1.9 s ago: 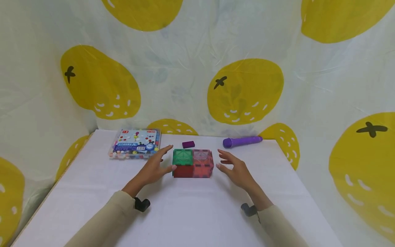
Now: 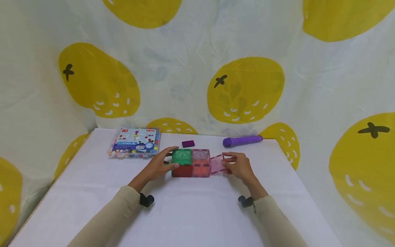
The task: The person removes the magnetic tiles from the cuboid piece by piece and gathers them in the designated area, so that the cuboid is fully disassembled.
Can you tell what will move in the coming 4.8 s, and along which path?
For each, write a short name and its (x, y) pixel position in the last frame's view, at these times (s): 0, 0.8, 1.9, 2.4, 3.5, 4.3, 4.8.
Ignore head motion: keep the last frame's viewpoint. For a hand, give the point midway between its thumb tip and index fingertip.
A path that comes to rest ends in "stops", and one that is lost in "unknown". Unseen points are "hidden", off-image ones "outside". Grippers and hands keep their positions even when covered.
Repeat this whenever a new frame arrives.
pink square magnetic tile: (217, 164) (221, 155) hidden hidden (218, 155) stops
pink square magnetic tile: (201, 156) (201, 156) (201, 156) (201, 156) (213, 147) (242, 153) (244, 155)
right hand: (227, 159) (231, 151) (216, 155) (212, 156) (226, 146) (254, 151) (256, 155)

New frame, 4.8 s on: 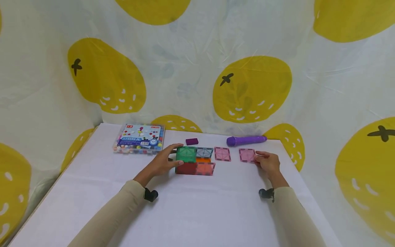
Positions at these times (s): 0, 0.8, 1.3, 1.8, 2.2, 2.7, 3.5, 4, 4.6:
pink square magnetic tile: (205, 169) (205, 169) (205, 168) (205, 168) (212, 165) (228, 159) (261, 151) (271, 152) (272, 156)
right hand: (261, 155) (227, 163) (217, 166) (218, 166) (226, 162) (243, 154) (273, 144) (282, 145) (284, 150)

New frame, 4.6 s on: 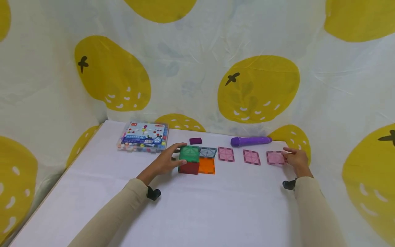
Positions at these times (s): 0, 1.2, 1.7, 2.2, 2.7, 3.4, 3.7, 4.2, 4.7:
blue square magnetic tile: (208, 152) (208, 152) (208, 152) (211, 146) (224, 154) (232, 171) stops
right hand: (289, 152) (225, 150) (219, 148) (225, 144) (236, 148) (243, 164) (242, 165) (223, 163) (210, 166)

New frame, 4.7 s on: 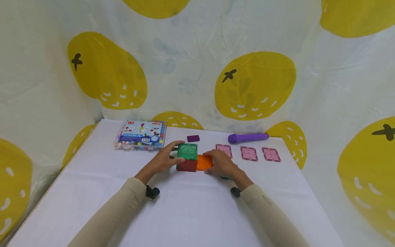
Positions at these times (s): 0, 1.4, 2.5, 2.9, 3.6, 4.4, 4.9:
orange square magnetic tile: (205, 163) (230, 163) (255, 173) stops
right hand: (208, 164) (234, 164) (256, 171) (232, 163) (198, 151) (198, 149) (200, 147)

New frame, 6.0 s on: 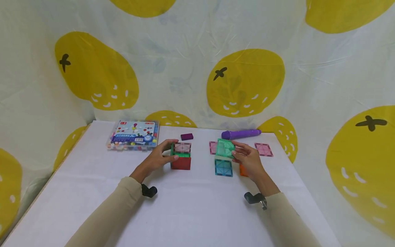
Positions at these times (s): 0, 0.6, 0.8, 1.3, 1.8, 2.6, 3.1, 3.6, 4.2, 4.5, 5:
green square magnetic tile: (225, 148) (259, 158) (267, 160) (271, 169) stops
red square magnetic tile: (181, 163) (181, 163) (181, 163) (181, 163) (181, 163) (182, 163) (185, 168) (210, 179) (227, 186) (226, 187) (223, 189)
right hand: (237, 147) (271, 157) (280, 160) (283, 168) (257, 158) (191, 161) (195, 164) (219, 172) (237, 179) (236, 179) (228, 173)

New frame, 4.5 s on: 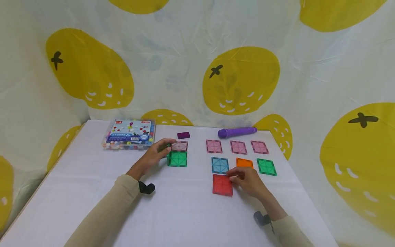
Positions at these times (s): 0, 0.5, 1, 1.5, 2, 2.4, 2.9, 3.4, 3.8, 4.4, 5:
pink square magnetic tile: (180, 146) (180, 146) (180, 146) (179, 146) (183, 144) (195, 145) (230, 165) (247, 185) stops
left hand: (176, 146) (176, 146) (177, 146) (177, 146) (178, 146) (178, 146) (177, 146) (178, 146) (177, 146) (165, 149) (168, 159)
right hand: (233, 177) (224, 171) (196, 151) (186, 144) (192, 140) (206, 142) (241, 160) (255, 178) (253, 178) (219, 166) (186, 159)

